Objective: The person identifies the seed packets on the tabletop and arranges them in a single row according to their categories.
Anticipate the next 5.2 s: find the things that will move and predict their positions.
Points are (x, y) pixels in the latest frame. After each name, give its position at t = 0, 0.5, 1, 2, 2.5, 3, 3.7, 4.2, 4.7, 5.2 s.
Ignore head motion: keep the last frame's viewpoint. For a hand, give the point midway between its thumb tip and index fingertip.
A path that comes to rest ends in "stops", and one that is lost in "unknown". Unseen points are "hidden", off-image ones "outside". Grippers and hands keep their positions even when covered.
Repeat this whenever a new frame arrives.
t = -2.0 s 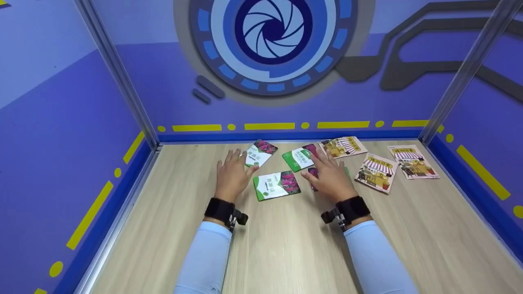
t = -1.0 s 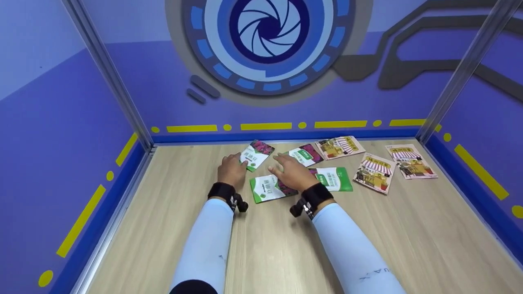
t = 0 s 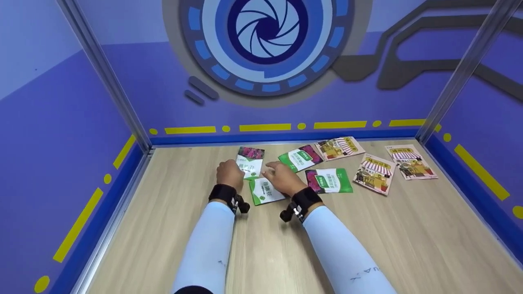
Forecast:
white and green lupine seed packet: (249, 163) (241, 156) (253, 151) (281, 156) (285, 157) (287, 157) (284, 157) (276, 156) (247, 155) (225, 171)
left hand: (244, 174) (238, 169) (249, 165) (273, 172) (275, 172) (276, 172) (276, 173) (267, 170) (241, 168) (218, 179)
right hand: (267, 171) (271, 169) (280, 166) (299, 170) (304, 170) (306, 171) (303, 171) (299, 173) (295, 182) (290, 195)

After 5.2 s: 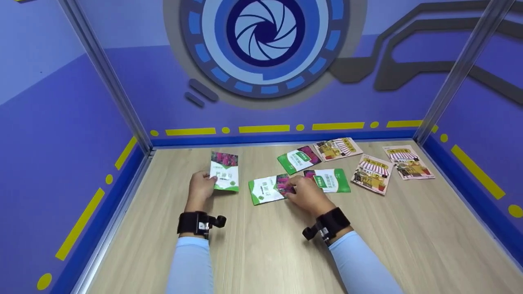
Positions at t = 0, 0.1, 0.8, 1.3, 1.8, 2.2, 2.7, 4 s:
white and green lupine seed packet: (224, 171) (220, 174) (207, 179) (208, 180) (201, 179) stops
white and green lupine seed packet: (272, 189) (272, 189) (272, 189) (272, 189) (271, 189) (270, 190) (268, 193) (256, 185)
left hand: (218, 179) (214, 182) (197, 187) (211, 183) (210, 187) (210, 184) (254, 189) (260, 202)

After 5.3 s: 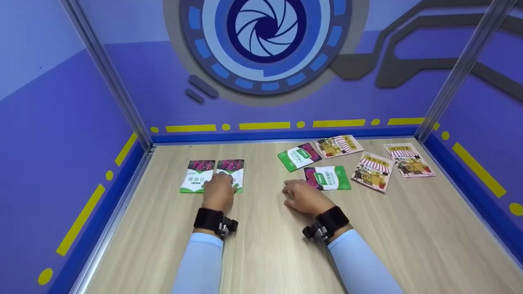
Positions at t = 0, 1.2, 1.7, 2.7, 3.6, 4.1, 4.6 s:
green seed packet with magenta flowers: (300, 157) (300, 157) (300, 157) (300, 157) (292, 158) (274, 167) (267, 173)
left hand: (239, 190) (236, 189) (235, 186) (236, 185) (247, 183) (262, 185) (269, 193)
right hand: (286, 199) (291, 180) (290, 181) (314, 184) (286, 186) (278, 192) (277, 198)

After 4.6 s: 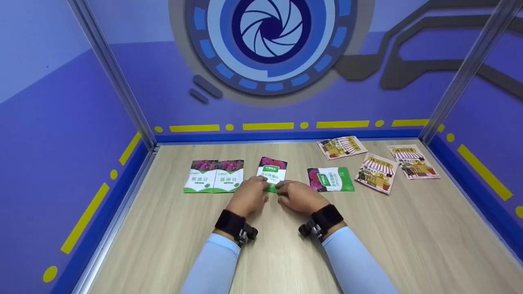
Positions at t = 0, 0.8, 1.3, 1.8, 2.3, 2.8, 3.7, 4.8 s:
green seed packet with magenta flowers: (270, 174) (260, 175) stops
green seed packet with magenta flowers: (330, 179) (330, 179) (330, 179) (330, 179) (330, 179) (330, 179) (325, 179) (300, 178)
left hand: (272, 194) (265, 198) (264, 198) (263, 199) (262, 199) (262, 198) (262, 200) (294, 199)
right hand: (280, 199) (276, 198) (274, 199) (274, 199) (279, 195) (314, 181) (335, 185) (311, 190)

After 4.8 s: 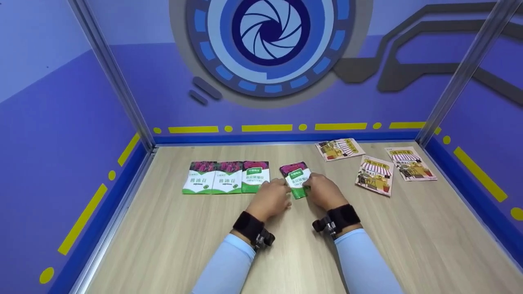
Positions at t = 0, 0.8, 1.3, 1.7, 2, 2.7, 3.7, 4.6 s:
green seed packet with magenta flowers: (298, 180) (291, 180) (286, 178) stops
left hand: (293, 200) (290, 207) (284, 203) stops
right hand: (309, 192) (300, 194) (298, 195) (295, 194) (294, 194) (293, 194) (299, 185) (323, 174)

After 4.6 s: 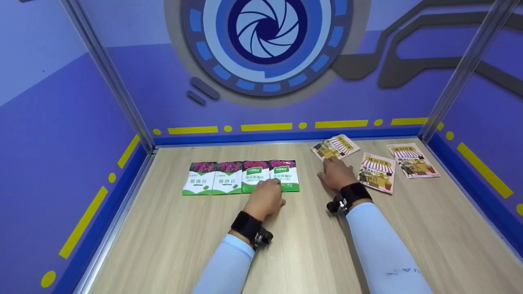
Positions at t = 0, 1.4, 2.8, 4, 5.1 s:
pink seed packet with market stall picture: (336, 149) (315, 171) stops
pink seed packet with market stall picture: (377, 173) (377, 173) (377, 173) (378, 172) (354, 170)
left hand: (285, 201) (311, 204) stops
right hand: (324, 173) (326, 191) (322, 192) (365, 177) (351, 187)

